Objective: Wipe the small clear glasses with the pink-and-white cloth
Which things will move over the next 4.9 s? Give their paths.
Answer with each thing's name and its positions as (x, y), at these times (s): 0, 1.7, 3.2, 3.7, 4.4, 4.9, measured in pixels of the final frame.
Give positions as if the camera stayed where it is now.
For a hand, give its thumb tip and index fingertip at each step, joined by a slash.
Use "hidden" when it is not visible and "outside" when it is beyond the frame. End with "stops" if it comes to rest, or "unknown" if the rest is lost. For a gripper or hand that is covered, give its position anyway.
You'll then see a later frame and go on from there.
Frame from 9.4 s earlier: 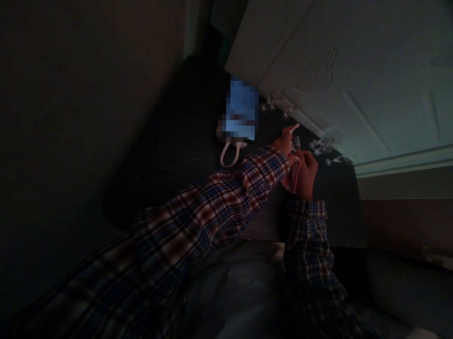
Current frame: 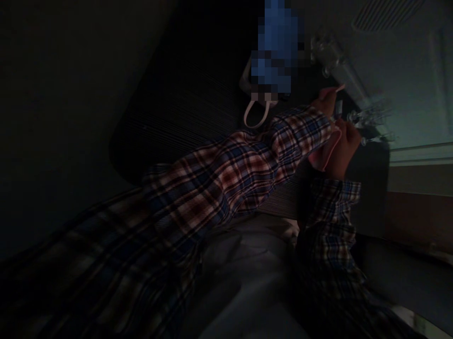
pink-and-white cloth: hidden (327, 129) hidden (319, 121) (312, 122) (310, 124)
small clear glass: (339, 110) (338, 110) (333, 108) (328, 116) (328, 113) (325, 117)
right hand: (341, 122)/(337, 139) (343, 120)/(329, 134) (336, 118)/(321, 121) (333, 119)/(319, 124) stops

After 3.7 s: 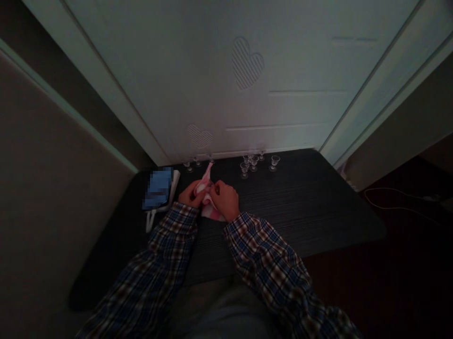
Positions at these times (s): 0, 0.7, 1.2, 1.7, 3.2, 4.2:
pink-and-white cloth: (207, 193) (206, 196) (206, 197) (205, 197) (204, 203) (204, 203)
left hand: (207, 191)/(205, 182) (197, 184)/(204, 184) (199, 187)/(203, 184) (200, 188)/(203, 185) (198, 187)/(202, 186) (197, 186)/(199, 190)

